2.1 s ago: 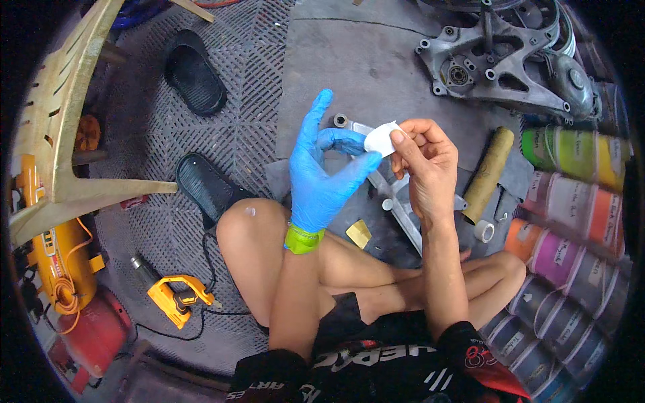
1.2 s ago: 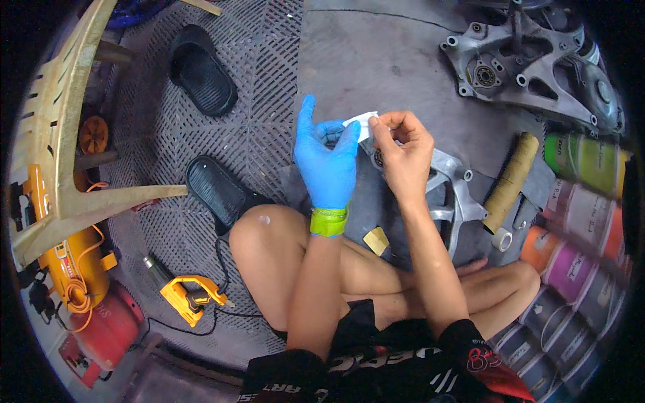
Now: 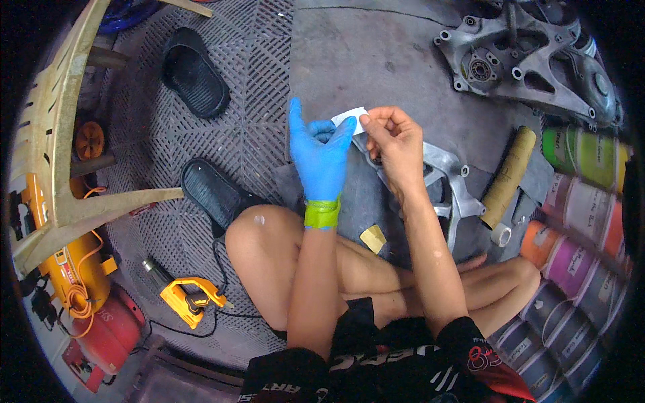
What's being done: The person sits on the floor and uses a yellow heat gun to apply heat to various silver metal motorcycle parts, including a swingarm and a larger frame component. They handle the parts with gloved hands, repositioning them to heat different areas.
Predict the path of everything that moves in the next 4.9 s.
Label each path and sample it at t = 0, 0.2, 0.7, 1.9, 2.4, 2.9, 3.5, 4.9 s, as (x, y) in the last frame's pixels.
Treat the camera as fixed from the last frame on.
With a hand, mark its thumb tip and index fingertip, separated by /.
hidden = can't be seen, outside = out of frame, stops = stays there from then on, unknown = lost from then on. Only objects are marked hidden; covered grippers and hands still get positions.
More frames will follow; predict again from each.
white piece of tape: (351, 120) (351, 119) (351, 119) (350, 121) (351, 121) (355, 120) (351, 124) (361, 127)
small blade with yellow wrap: (373, 239) (373, 239) (373, 239) (380, 134) (382, 131) (390, 100) (401, 108) hidden
left hand: (350, 124)/(295, 103) (352, 126)/(291, 106) (347, 112)/(284, 98) (326, 102)/(321, 100) (335, 102)/(325, 97) (345, 108)/(313, 97) (360, 120)/(308, 96) (178, 295)/(181, 287)
right hand: (362, 117)/(365, 118) (365, 119)/(366, 118) (395, 205)/(398, 202) (376, 137)/(376, 129) (374, 140)/(374, 133) (379, 112)/(383, 104) (391, 121)/(400, 108) (489, 212)/(489, 204)

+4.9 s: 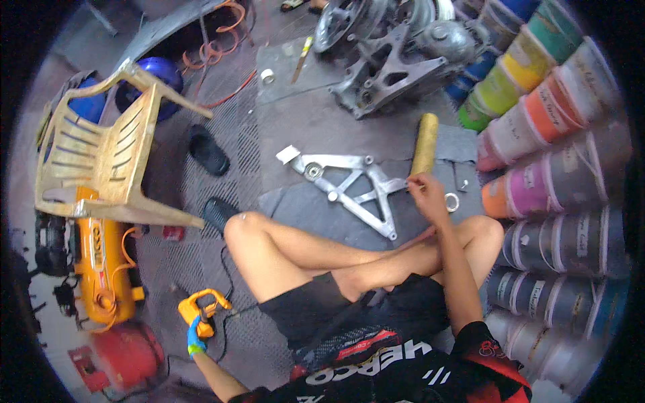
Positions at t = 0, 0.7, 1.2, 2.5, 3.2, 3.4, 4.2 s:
yellow heat gun: (199, 314) (145, 330) (372, 146) (426, 165) (460, 163) (462, 163) (435, 182)
dull gray forked metal frame part: (388, 73) (388, 73) (388, 73) (387, 66) (428, 73) (427, 72) (435, 81)
left hand: (196, 317)/(199, 314) (174, 341)/(122, 349) (259, 132)/(246, 96) (349, 70)/(337, 67) (407, 88)/(388, 82) (405, 86)/(386, 81) (388, 104)/(364, 86)
right hand: (412, 183)/(411, 179) (209, 334)/(179, 319) (355, 207)/(346, 176) (406, 193)/(405, 180) (436, 181)/(445, 165) (437, 179)/(446, 164) (412, 214)/(417, 198)

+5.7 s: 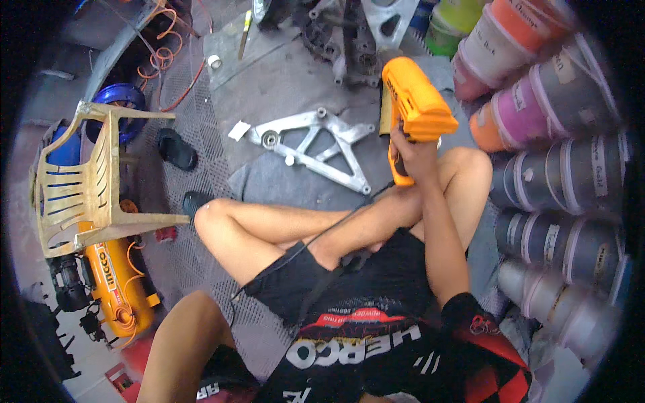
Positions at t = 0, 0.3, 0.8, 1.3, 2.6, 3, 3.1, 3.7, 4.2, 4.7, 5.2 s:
yellow heat gun: (415, 103) (408, 102) (390, 108) (370, 109) (432, 99) (416, 96) (420, 98) (409, 109) (380, 105) (367, 104) (364, 103)
left hand: outside outside (303, 142)/(302, 126) (355, 134)/(333, 104) (268, 142)/(272, 141) (267, 146)/(270, 146) (267, 147)/(269, 147) (263, 153)/(267, 151) (253, 156)/(259, 155) (250, 157)/(256, 156) (312, 157)/(311, 147)
right hand: (394, 132)/(397, 124) (389, 136)/(393, 129) (374, 136)/(384, 116) (365, 141)/(380, 116) (412, 121)/(420, 116) (398, 121)/(406, 116) (395, 125)/(403, 121) (386, 135)/(390, 137) (362, 131)/(373, 113) (356, 135)/(374, 116) (353, 137)/(371, 118)

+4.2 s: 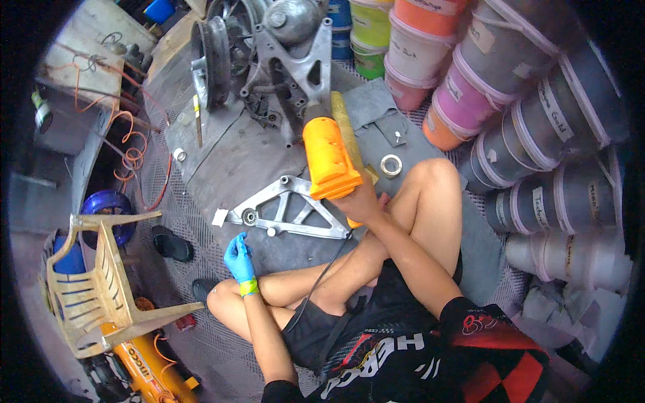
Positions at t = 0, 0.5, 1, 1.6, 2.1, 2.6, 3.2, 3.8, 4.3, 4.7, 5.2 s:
yellow heat gun: (329, 159) (317, 163) (314, 163) (313, 165) (332, 157) (367, 140) (356, 135) (169, 241) (195, 241) (199, 246) (199, 246)
left hand: (240, 236)/(245, 233) (237, 238)/(243, 235) (288, 224)/(286, 214) (270, 223)/(280, 208) (213, 243)/(228, 239) (223, 233)/(242, 233) (217, 235)/(229, 228) (174, 245)/(154, 239) (200, 250)/(179, 251) (196, 249)/(170, 253) (274, 108)/(255, 109)
right hand: (321, 189)/(325, 168) (317, 194)/(327, 170) (314, 198)/(325, 174) (314, 194)/(324, 170) (326, 189)/(330, 172) (350, 177)/(353, 167) (352, 192)/(337, 160) (209, 252)/(185, 230) (220, 274)/(200, 255) (314, 263)/(300, 248) (318, 209)/(311, 207)

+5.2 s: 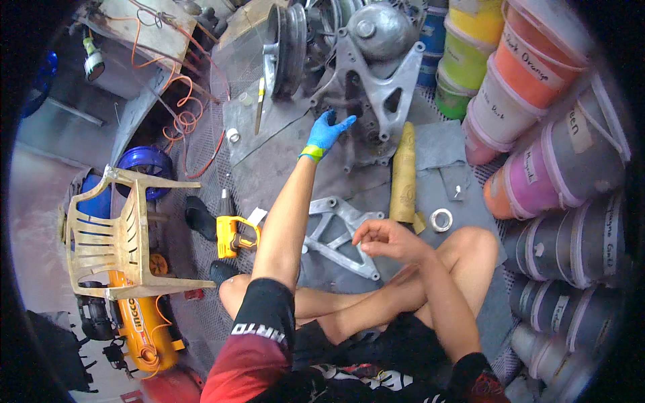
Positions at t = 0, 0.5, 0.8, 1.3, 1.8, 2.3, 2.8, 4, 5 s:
dull gray forked metal frame part: (371, 88) (380, 88) (386, 84) (332, 93) (305, 135) (319, 166) (319, 159) (304, 117) (379, 93)
left hand: (350, 120)/(330, 113) (355, 123)/(343, 115) (367, 120)/(355, 111) (294, 123)/(288, 107) (270, 148)/(266, 127) (284, 167)/(293, 144) (286, 162)/(293, 133) (307, 151)/(296, 131) (367, 129)/(362, 122)
right hand: (363, 248)/(356, 243) (374, 239)/(369, 234) (385, 239)/(375, 232) (382, 259)/(372, 257) (377, 256)/(371, 258) (373, 261)/(367, 263) (454, 367)/(437, 349) (441, 199)/(421, 184) (428, 194)/(408, 185)

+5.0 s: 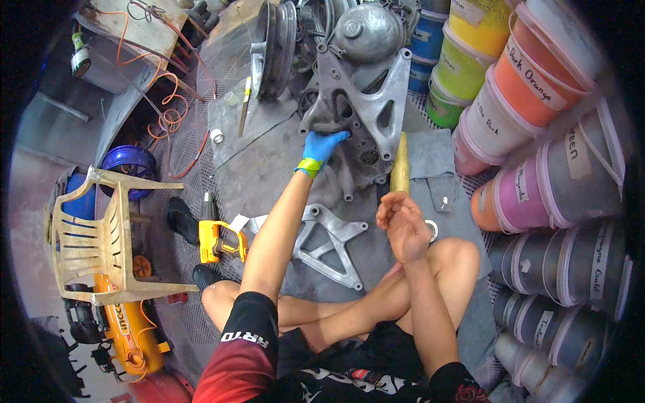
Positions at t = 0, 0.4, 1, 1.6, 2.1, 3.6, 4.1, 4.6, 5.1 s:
yellow heat gun: (213, 240) (213, 240) (213, 240) (213, 240) (209, 232) (346, 41) (345, 41) (337, 39) (336, 36)
left hand: (345, 134)/(340, 127) (351, 132)/(343, 120) (349, 135)/(332, 128) (184, 255)/(182, 250) (176, 276)/(173, 269) (238, 224)/(242, 226) stops
right hand: (407, 210)/(386, 199) (403, 206)/(384, 198) (400, 204)/(384, 197) (270, 275)/(261, 261) (224, 248)/(223, 227) (355, 67)/(367, 67) (358, 65)/(367, 66) (352, 60)/(363, 63) (354, 49)/(366, 55)

